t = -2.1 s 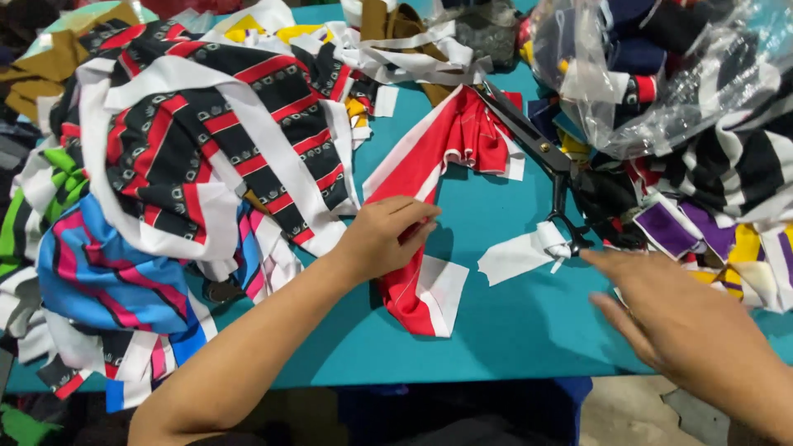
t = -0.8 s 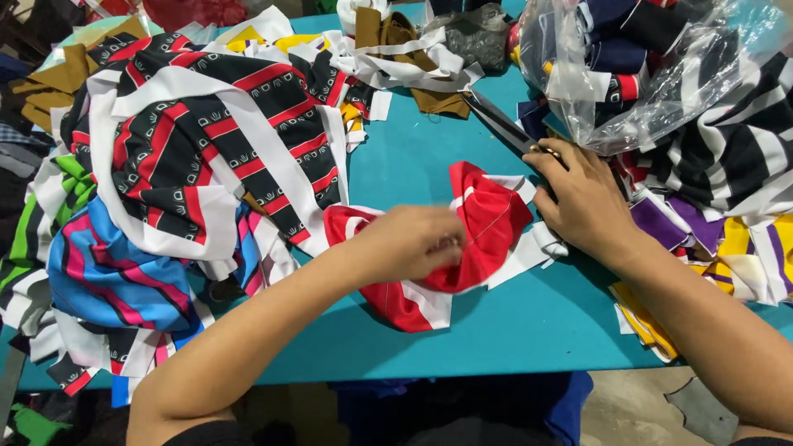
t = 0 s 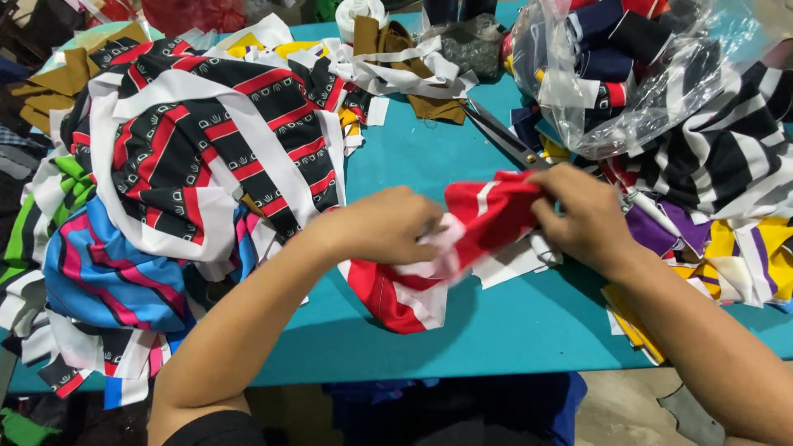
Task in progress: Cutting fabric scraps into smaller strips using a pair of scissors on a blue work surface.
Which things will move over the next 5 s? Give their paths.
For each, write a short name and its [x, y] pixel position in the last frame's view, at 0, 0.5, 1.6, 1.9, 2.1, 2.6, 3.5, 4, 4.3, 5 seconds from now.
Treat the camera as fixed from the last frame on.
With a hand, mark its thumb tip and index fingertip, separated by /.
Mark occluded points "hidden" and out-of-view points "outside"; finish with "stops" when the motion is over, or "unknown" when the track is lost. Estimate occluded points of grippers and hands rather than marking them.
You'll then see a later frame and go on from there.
red fabric with white stripes: [449, 248] [444, 242] [468, 264] [486, 222] [497, 226] [492, 229] [459, 278] [362, 173] [368, 171] [399, 164]
left hand: [433, 260]/[422, 249] [467, 212]/[464, 202] [484, 216]/[489, 232] [492, 231]/[484, 216] [452, 242]/[450, 239] [443, 210]/[447, 222] [445, 323]/[439, 306] [414, 243]/[415, 210] [410, 227]/[407, 193] [365, 131]/[348, 114]
right hand: [528, 200]/[525, 184] [541, 196]/[517, 174] [515, 267]/[499, 218] [554, 235]/[552, 208] [576, 235]/[575, 204] [591, 205]/[594, 176] [476, 206]/[457, 187] [382, 138]/[387, 78] [422, 226]/[425, 233] [482, 207]/[463, 196]

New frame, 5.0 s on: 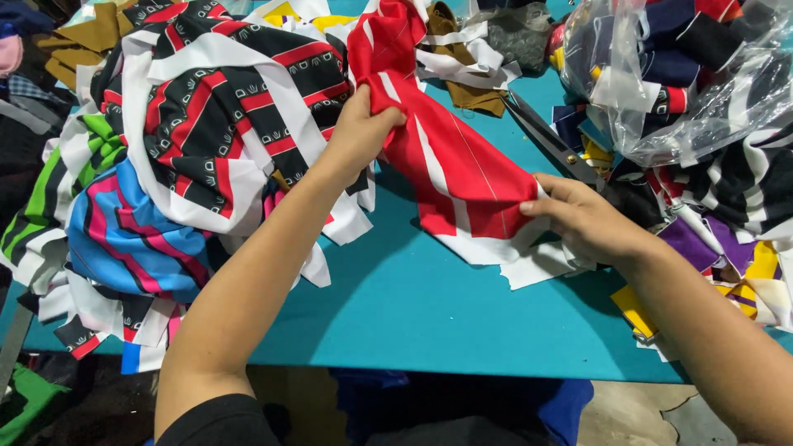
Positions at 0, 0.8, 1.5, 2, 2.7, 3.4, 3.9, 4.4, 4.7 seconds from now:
red fabric with white stripes: [440, 155] [452, 142] [461, 192] [456, 190] [457, 260] [448, 204] [486, 191] [484, 150] [480, 136]
left hand: [408, 117]/[390, 97] [398, 115]/[379, 90] [497, 293]/[517, 284] [400, 120]/[386, 117] [396, 189]/[397, 186] [431, 313]/[422, 318] [452, 131]/[454, 115] [466, 189]/[472, 152] [493, 230]/[495, 181]
right hand: [523, 207]/[502, 194] [545, 193]/[543, 165] [561, 193]/[587, 166] [534, 244]/[519, 226] [522, 247]/[513, 228] [483, 181]/[477, 136] [526, 221]/[518, 196] [576, 189]/[609, 179] [581, 188]/[609, 185]

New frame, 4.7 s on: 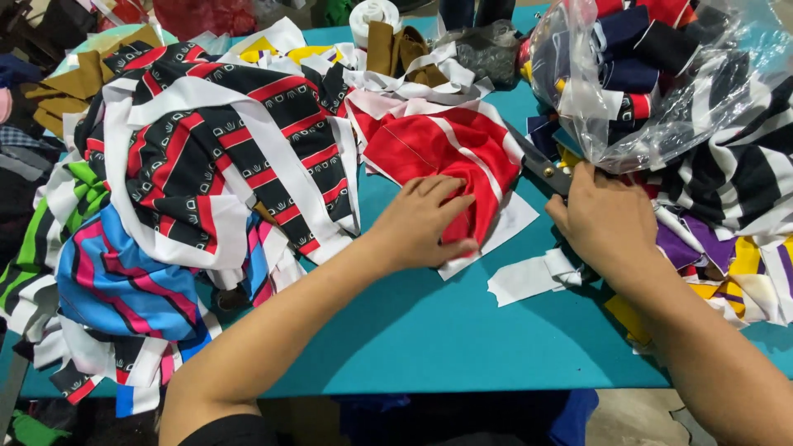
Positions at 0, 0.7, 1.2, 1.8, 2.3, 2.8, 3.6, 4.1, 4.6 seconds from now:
red fabric with white stripes: [446, 159] [443, 166] [454, 173] [439, 170] stops
large black scissors: [548, 171] [504, 193] [529, 183] [492, 198] [451, 226] [428, 203] [392, 158] [403, 174] [414, 184]
left hand: [474, 244]/[473, 196] [438, 200]/[439, 174] [454, 215]/[441, 172] [510, 287]/[488, 287] [464, 193]/[473, 204] [419, 167]/[428, 177] [365, 137]/[372, 142] [384, 143]/[389, 149] [399, 154]/[407, 162]
right hand: [558, 196]/[585, 192] [515, 223]/[521, 197] [525, 208]/[548, 191] [496, 213]/[510, 216] [475, 257]/[484, 220] [465, 286]/[465, 253] [466, 273]/[516, 176] [481, 239]/[483, 233] [485, 245]/[488, 220]

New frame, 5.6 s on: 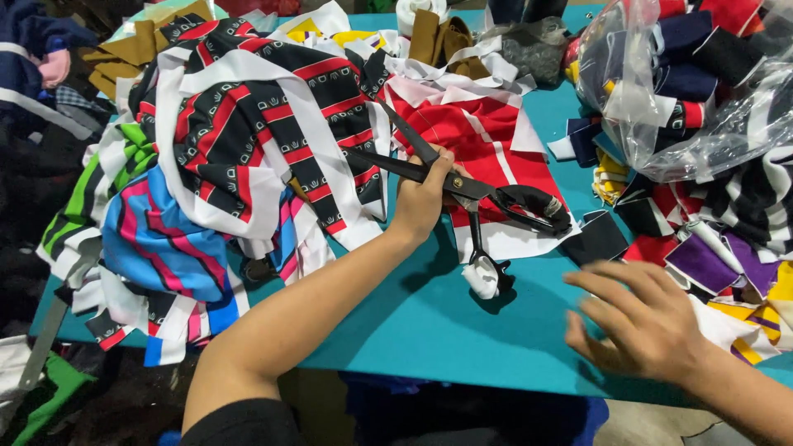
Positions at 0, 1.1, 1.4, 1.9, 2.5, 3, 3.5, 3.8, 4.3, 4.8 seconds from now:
red fabric with white stripes: [477, 151] [477, 151] [477, 151] [477, 151] [477, 151] [481, 163] [483, 172] [489, 169] [479, 159] [482, 164]
large black scissors: [456, 183] [507, 202] [546, 189] [538, 166] [562, 155] [566, 145] [550, 156] [560, 144] [557, 145] [554, 153]
left hand: [450, 155]/[453, 161] [522, 166]/[510, 183] [335, 75]/[352, 40] [449, 126]/[450, 123] [540, 413]/[578, 398] [491, 249]/[482, 238] [452, 128]/[453, 89] [471, 145]/[452, 126] [467, 190]/[435, 193] [473, 184]/[456, 173]
right hand: [572, 315]/[585, 307] [525, 313]/[533, 215] [558, 285]/[543, 236] [537, 243]/[559, 194] [561, 231]/[583, 185] [569, 228]/[590, 172] [548, 231]/[578, 179] [548, 223]/[583, 172] [550, 226]/[582, 174] [547, 229]/[577, 176]

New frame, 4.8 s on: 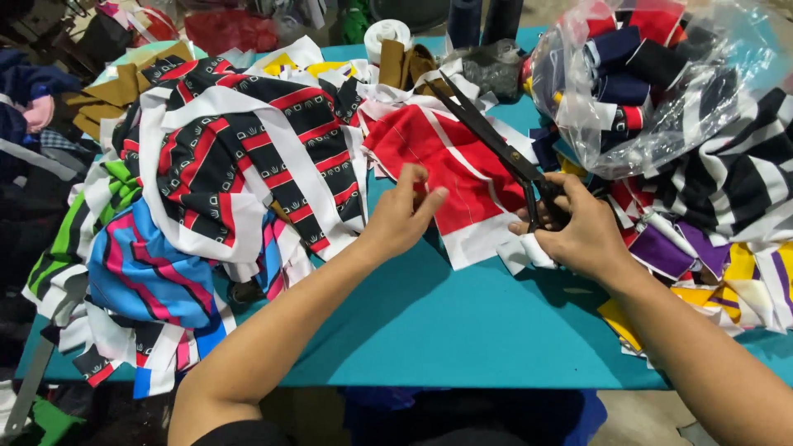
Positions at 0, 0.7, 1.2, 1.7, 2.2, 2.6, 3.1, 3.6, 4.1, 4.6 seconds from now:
red fabric with white stripes: [449, 173] [443, 163] [440, 158] [437, 160] [441, 155] [432, 147] stops
large black scissors: [513, 159] [512, 153] [502, 161] [513, 156] [522, 152] [520, 181] [533, 294] [498, 229] [475, 193] [485, 196]
left hand: [442, 193]/[427, 184] [467, 224]/[481, 219] [463, 213]/[477, 195] [472, 209]/[489, 197] [471, 197]/[487, 183] [459, 183]/[464, 152] [446, 169]/[443, 138] [453, 169]/[440, 123] [447, 152]/[429, 104] [452, 157]/[431, 108]
right hand: [513, 230]/[537, 179] [509, 229]/[538, 176] [501, 234]/[524, 174] [507, 229]/[532, 175] [517, 229]/[543, 175] [556, 248]/[542, 217] [577, 347]/[547, 311] [553, 276]/[515, 256] [531, 232]/[497, 221] [529, 234]/[497, 226]

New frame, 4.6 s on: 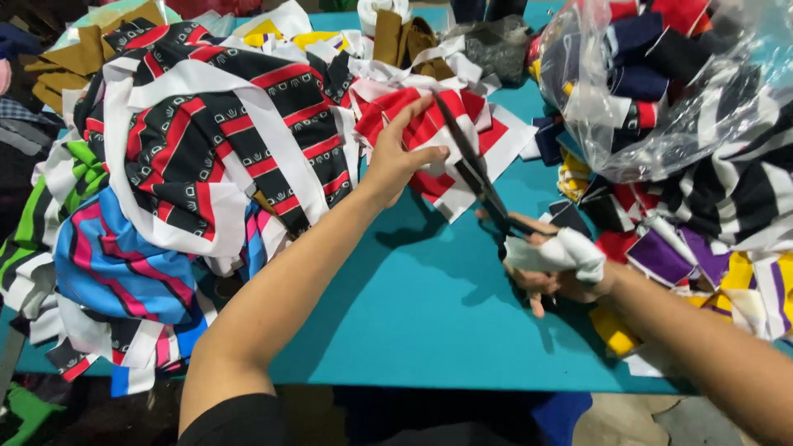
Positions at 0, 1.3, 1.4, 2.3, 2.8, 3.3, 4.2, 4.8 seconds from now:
right hand: [530, 236]/[496, 222] [502, 263]/[489, 252] [500, 264]/[484, 249] [500, 266]/[485, 251] [492, 276]/[477, 252] [491, 269]/[477, 246] stops

